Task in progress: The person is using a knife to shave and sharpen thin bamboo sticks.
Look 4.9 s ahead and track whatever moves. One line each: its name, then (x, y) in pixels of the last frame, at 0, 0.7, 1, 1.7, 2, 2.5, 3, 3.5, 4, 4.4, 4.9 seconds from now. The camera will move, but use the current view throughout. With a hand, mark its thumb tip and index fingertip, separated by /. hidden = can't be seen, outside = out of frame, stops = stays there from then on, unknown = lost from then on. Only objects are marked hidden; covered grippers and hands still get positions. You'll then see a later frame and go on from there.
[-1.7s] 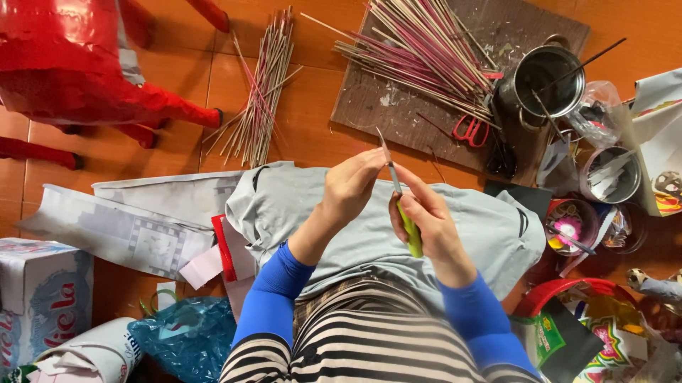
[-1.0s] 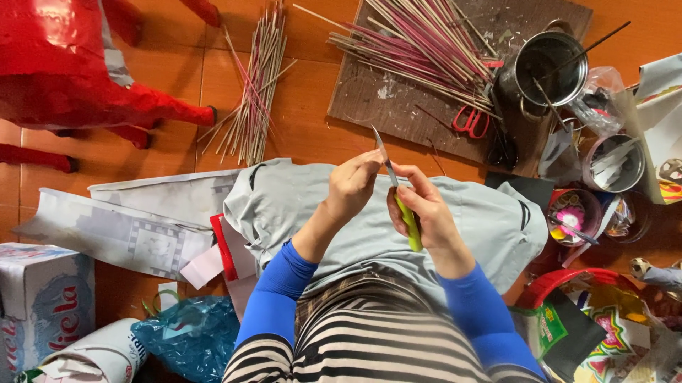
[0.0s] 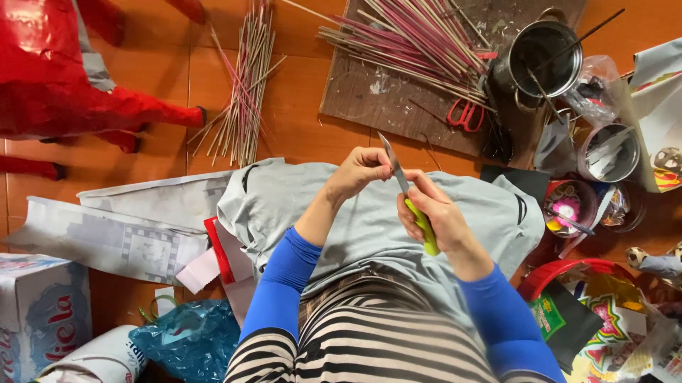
knife with lime-green handle: (407, 193) (407, 189) (404, 184) (394, 179) (394, 175) (401, 170) (403, 170) (394, 180) (382, 161) (403, 188) (402, 173)
thin bamboo stick with pink end: (390, 169) (394, 171) (392, 166) (386, 164) (387, 159) (407, 143) (427, 124) (381, 143) (327, 140) (223, 59) hidden
small bundle of split bamboo sticks: (248, 90) (248, 90) (248, 90) (248, 90) (248, 90) (248, 90) (248, 90) (248, 90) (248, 90) (248, 90) (249, 67)
left hand: (389, 170)/(386, 172) (394, 173)/(392, 173) (395, 165)/(392, 169) (387, 161)/(392, 164) (385, 156)/(391, 156) (387, 155)/(390, 159) (382, 159)/(385, 165) (384, 151)/(383, 136) (345, 146)/(341, 139) (227, 82)/(228, 78) (271, 104)/(230, 74)
right hand: (412, 188)/(396, 180) (414, 184)/(405, 179) (407, 180)/(396, 164) (396, 171)/(389, 149) (395, 165)/(387, 147) (406, 161)/(390, 146) (410, 159)/(389, 144) (393, 163)/(387, 143) (382, 167)/(401, 139) (400, 169)/(407, 153) (398, 163)/(402, 151)

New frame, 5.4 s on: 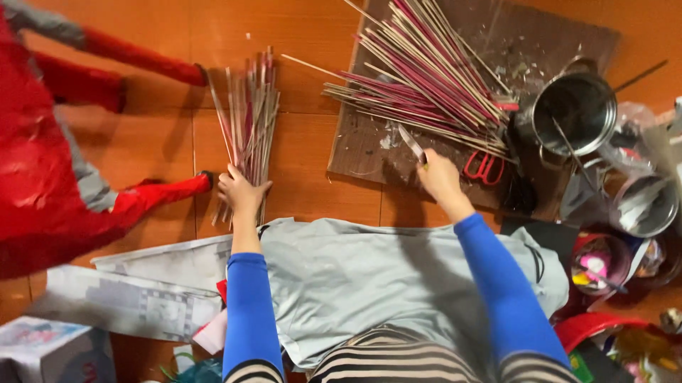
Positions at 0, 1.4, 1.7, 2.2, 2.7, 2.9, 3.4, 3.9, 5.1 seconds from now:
knife with lime-green handle: (422, 157) (391, 214) (402, 241) (381, 287) (381, 285) (379, 286) (380, 294) (383, 296) (376, 274)
thin bamboo stick with pink end: hidden (353, 213) (345, 245) (358, 270) (360, 268) (361, 265) (363, 267) (368, 270) (371, 236)
small bundle of split bamboo sticks: (252, 136) (236, 183) stops
left hand: (269, 183)/(225, 161) (317, 209)/(319, 199) (342, 249)/(342, 239) (363, 269)/(363, 266) (365, 268)/(362, 266) (364, 264)/(362, 260) (365, 268)/(367, 264) (365, 273)/(372, 271) (369, 235)/(375, 238)
right hand: (419, 164)/(425, 158) (385, 223)/(386, 216) (395, 248)/(390, 219) (387, 290)/(371, 260) (386, 290)/(373, 258) (383, 292)/(371, 259) (384, 301)/(371, 264) (389, 296)/(377, 277) (382, 278)/(368, 243)

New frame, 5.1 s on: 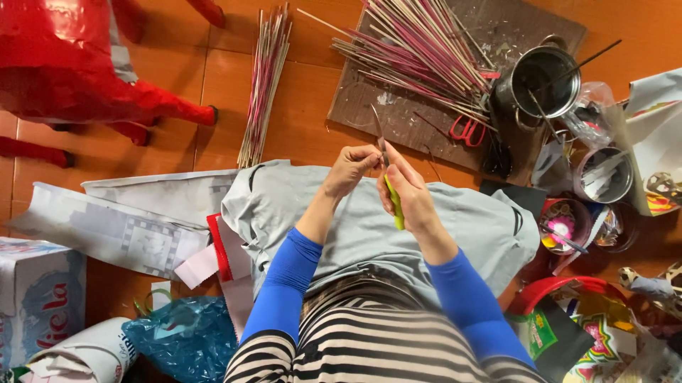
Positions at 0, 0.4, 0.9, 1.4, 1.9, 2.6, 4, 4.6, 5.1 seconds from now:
knife with lime-green handle: (386, 167) (383, 167) (389, 168) (381, 175) (381, 174) (363, 162) hidden (436, 102) (382, 138)
thin bamboo stick with pink end: (378, 159) (377, 152) (386, 151) (400, 156) (412, 142) (351, 175) hidden hidden hidden
left hand: (376, 157)/(382, 161) (374, 149)/(382, 158) (375, 154)/(381, 157) (372, 165)/(379, 169) (371, 165)/(380, 161) (362, 168)/(365, 161) (263, 115)/(259, 108) (307, 145)/(306, 142) (340, 108)/(341, 95)
right hand: (392, 166)/(381, 142) (388, 162)/(382, 140) (394, 161)/(379, 145) (388, 171)/(372, 170) (387, 169)/(372, 163) (364, 171)/(367, 148) (417, 123)/(419, 122) (439, 102)/(438, 101) (380, 137)/(380, 135)

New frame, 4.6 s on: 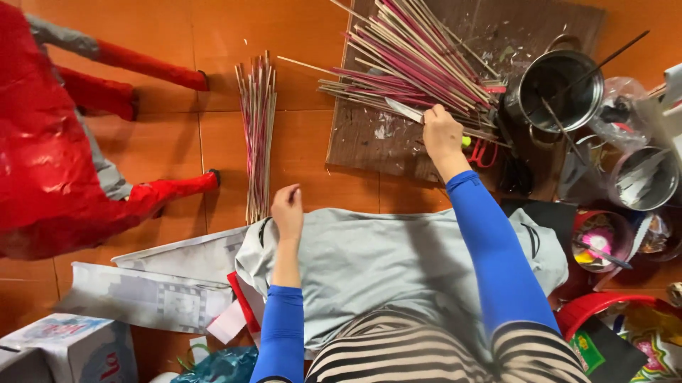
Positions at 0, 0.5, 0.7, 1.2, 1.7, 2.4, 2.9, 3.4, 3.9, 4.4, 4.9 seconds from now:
knife with lime-green handle: (426, 119) (363, 190) (370, 209) (363, 254) (369, 252) (373, 253) (373, 253) (376, 255) (379, 260) (382, 258) (385, 270)
thin pink bamboo stick: hidden (333, 179) (321, 200) (342, 236) (349, 236) (361, 217) (360, 220) (363, 223) (369, 224) (370, 222) (357, 239)
left hand: (295, 189)/(294, 184) (308, 178)/(307, 164) (313, 196)/(312, 185) (348, 231)/(346, 227) (354, 232)/(350, 230) (359, 219)/(368, 219) (360, 221)/(364, 221) (361, 226)/(361, 227) (367, 225)/(368, 224) (370, 225)/(370, 225) (337, 221)/(351, 203)
right hand: (430, 118)/(428, 118) (362, 188)/(360, 188) (361, 213)/(358, 196) (368, 255)/(349, 231) (375, 255)/(358, 228) (379, 254)/(361, 227) (379, 255)/(361, 232) (383, 258)/(366, 236) (386, 260)/(374, 245) (389, 256)/(374, 243) (390, 282)/(377, 249)

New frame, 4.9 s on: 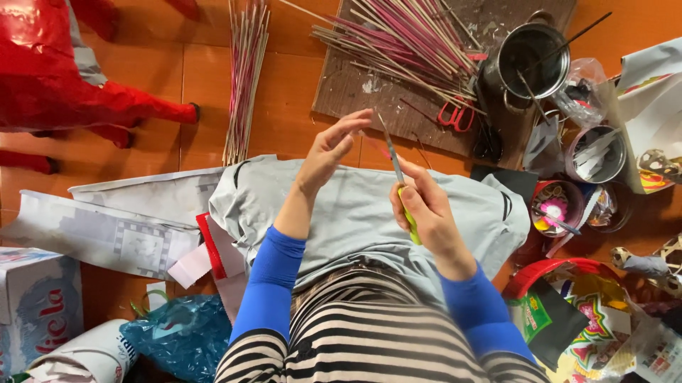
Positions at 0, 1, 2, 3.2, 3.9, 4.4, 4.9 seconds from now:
knife with lime-green handle: (401, 179) (395, 180) (373, 183) (374, 180) (388, 151) (411, 159) (404, 145)
thin pink bamboo stick: (377, 147) (372, 149) (368, 163) (383, 153) (323, 151) (224, 49) hidden
left hand: (356, 139)/(370, 125) (361, 165)/(353, 125) (360, 167)/(363, 169) (365, 164)/(368, 168) (308, 152)/(303, 149) (228, 66)/(225, 50) (278, 106)/(270, 90)
right hand: (405, 188)/(395, 160) (396, 182)/(391, 145) (380, 182)/(365, 163) (378, 177)/(360, 163) (388, 159)/(405, 133) (397, 149)/(406, 135) (414, 105)/(417, 105)

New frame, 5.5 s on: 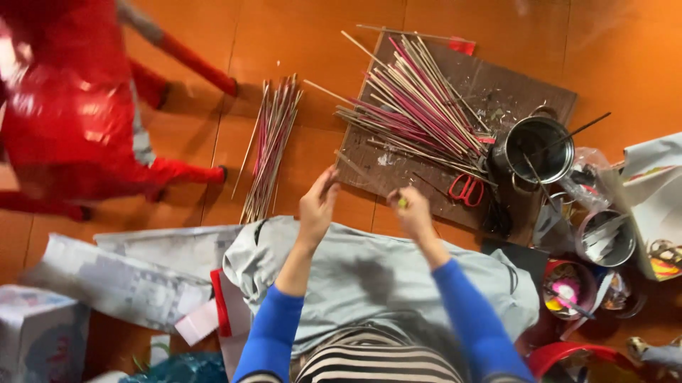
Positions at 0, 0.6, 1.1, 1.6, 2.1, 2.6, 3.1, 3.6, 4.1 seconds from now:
knife with lime-green handle: (402, 200) (388, 264) (384, 285) (385, 292) (384, 290) (379, 284) (375, 292) (378, 287) (388, 283)
thin pale bamboo stick: (360, 172) (365, 233) (360, 250) (337, 254) (321, 248) (351, 262) (356, 275) (368, 275) (396, 273)
left hand: (336, 185)/(334, 169) (363, 235)/(373, 230) (367, 256)/(373, 253) (369, 266)/(375, 261) (368, 271)/(373, 266) (368, 269)/(370, 267) (366, 280)/(371, 276) stops
right hand: (392, 200)/(390, 200) (402, 266)/(377, 235) (398, 291)/(368, 263) (397, 299)/(372, 262) (396, 292)/(376, 280) (389, 288)/(369, 257) (387, 297)/(360, 275) (393, 291)/(366, 282) (401, 291)/(371, 272)

